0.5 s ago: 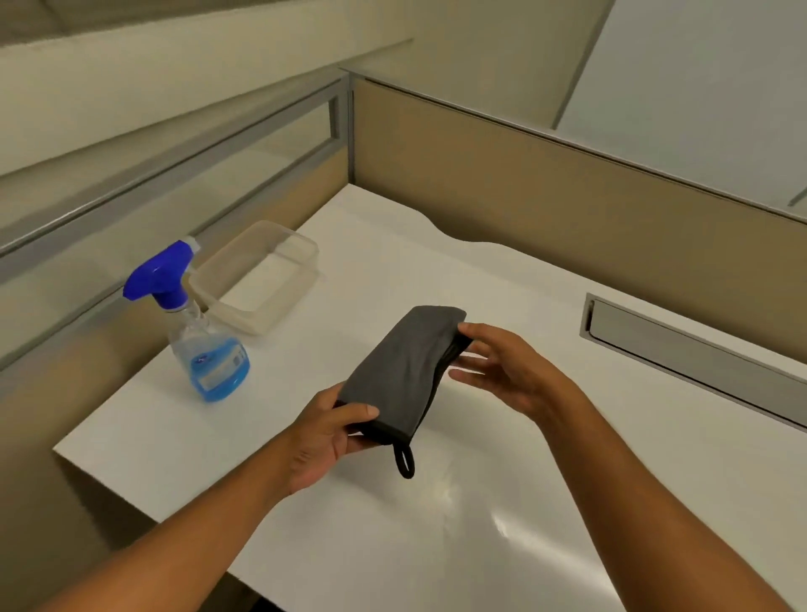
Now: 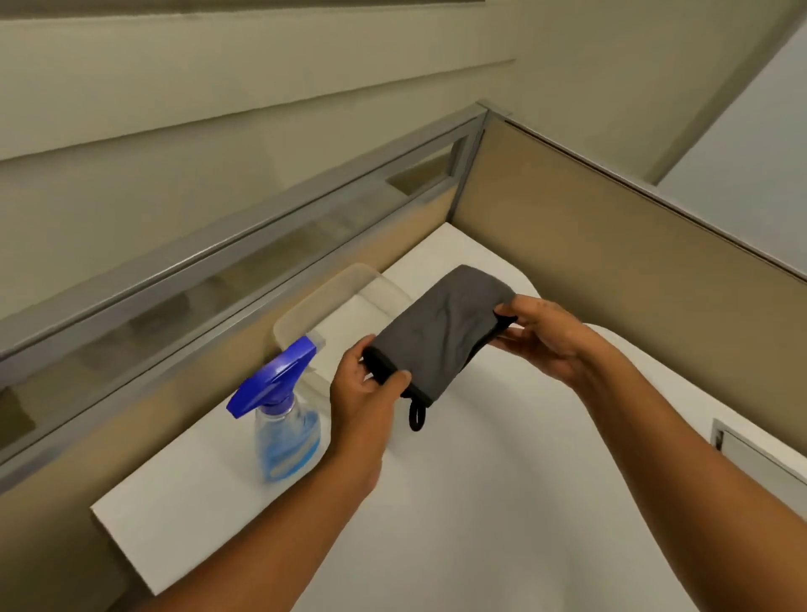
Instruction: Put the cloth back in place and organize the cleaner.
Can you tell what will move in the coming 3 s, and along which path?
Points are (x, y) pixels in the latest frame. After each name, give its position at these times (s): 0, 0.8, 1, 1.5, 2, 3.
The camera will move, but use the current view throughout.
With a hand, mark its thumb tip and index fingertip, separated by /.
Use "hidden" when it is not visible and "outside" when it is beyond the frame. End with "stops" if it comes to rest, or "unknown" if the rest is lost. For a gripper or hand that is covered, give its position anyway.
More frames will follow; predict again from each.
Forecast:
folded dark gray cloth: (439, 331) (386, 266) (382, 269) (337, 299) stops
spray bottle with blue trigger head: (282, 419) (282, 419) (282, 419) (282, 419) (285, 411) (344, 303)
left hand: (407, 377)/(383, 340) (349, 294)/(340, 302) (374, 295)/(338, 304) (343, 490)/(309, 504) (291, 450)/(261, 410) (347, 336)/(323, 291)
right hand: (496, 313)/(486, 307) (429, 263)/(424, 254) (424, 275)/(419, 264) (340, 403)/(327, 370) (283, 431)/(279, 386) (326, 308)/(350, 289)

